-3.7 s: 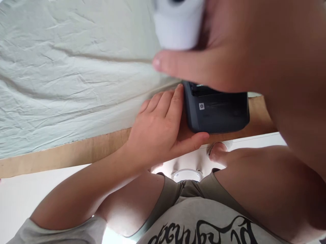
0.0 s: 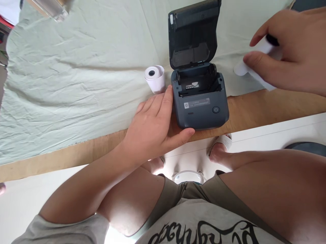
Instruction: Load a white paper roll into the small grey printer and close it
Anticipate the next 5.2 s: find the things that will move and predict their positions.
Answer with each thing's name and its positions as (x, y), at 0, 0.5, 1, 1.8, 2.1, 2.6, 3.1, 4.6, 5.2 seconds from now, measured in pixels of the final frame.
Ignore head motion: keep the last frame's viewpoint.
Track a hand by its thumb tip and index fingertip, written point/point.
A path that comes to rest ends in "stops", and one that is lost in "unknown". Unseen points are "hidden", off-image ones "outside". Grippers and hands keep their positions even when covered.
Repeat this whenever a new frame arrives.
white paper roll with wide black core: hidden hidden (219, 81) (204, 83) (203, 83) (197, 84) (196, 88) (198, 90) hidden
left hand: (197, 132)/(172, 87) (197, 134)/(174, 88) (196, 134)/(172, 87) (198, 135)/(175, 87) (198, 134)/(174, 87) (199, 134)/(174, 87) (198, 133)/(174, 86) (192, 129)/(194, 103) (195, 132)/(188, 89)

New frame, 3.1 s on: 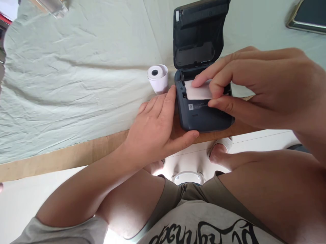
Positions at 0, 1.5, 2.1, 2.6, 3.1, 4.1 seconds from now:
left hand: (203, 136)/(178, 87) (196, 131)/(198, 104) (199, 134)/(192, 90) (198, 133)/(192, 92) (198, 132)/(193, 93) (205, 140)/(178, 90)
right hand: (213, 97)/(211, 95) (231, 65)/(239, 49) (208, 78)/(200, 64) (208, 76)/(191, 84) (212, 79)/(198, 89) (217, 74)/(206, 63)

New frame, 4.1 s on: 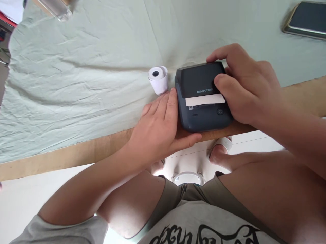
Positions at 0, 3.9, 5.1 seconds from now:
left hand: (205, 139)/(178, 91) (200, 136)/(194, 109) (202, 134)/(180, 91)
right hand: (216, 76)/(205, 66) (139, 108)/(148, 104) unknown

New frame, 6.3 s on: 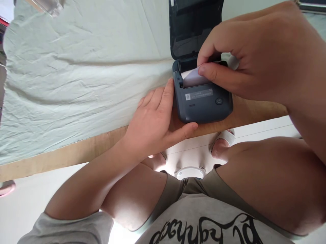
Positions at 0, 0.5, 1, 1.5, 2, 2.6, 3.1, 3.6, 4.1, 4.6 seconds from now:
white paper roll with narrow core: (195, 77) (192, 80) (192, 79) (198, 85) hidden hidden hidden hidden hidden hidden
left hand: (197, 126)/(175, 79) (200, 125)/(180, 75) (195, 125)/(194, 83) (193, 123)/(197, 93) (194, 124)/(197, 92) (197, 127)/(194, 84) (194, 127)/(189, 78) (193, 127)/(189, 80) stops
right hand: (208, 59)/(204, 65) (212, 81)/(206, 84) (212, 83)/(211, 87) (207, 58)/(196, 10) (241, 40)/(222, 68) (207, 57)/(249, 68) (195, 72)/(233, 78) (183, 78)/(218, 87) (184, 79)/(220, 86) (190, 81)/(231, 84)

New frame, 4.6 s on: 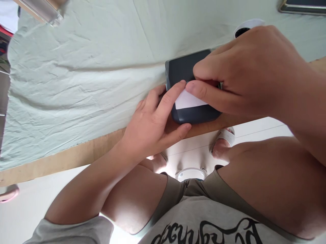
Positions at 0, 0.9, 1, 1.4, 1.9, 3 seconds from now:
left hand: (188, 127)/(183, 84) (187, 125)/(183, 83) (188, 127)/(183, 83) (191, 128)/(183, 82) (189, 127)/(184, 82) (188, 129)/(175, 81)
right hand: (182, 83)/(224, 85) (199, 77)/(232, 83) (199, 76)/(230, 82) (200, 70)/(213, 82) (202, 75)/(223, 79) (204, 58)/(238, 88)

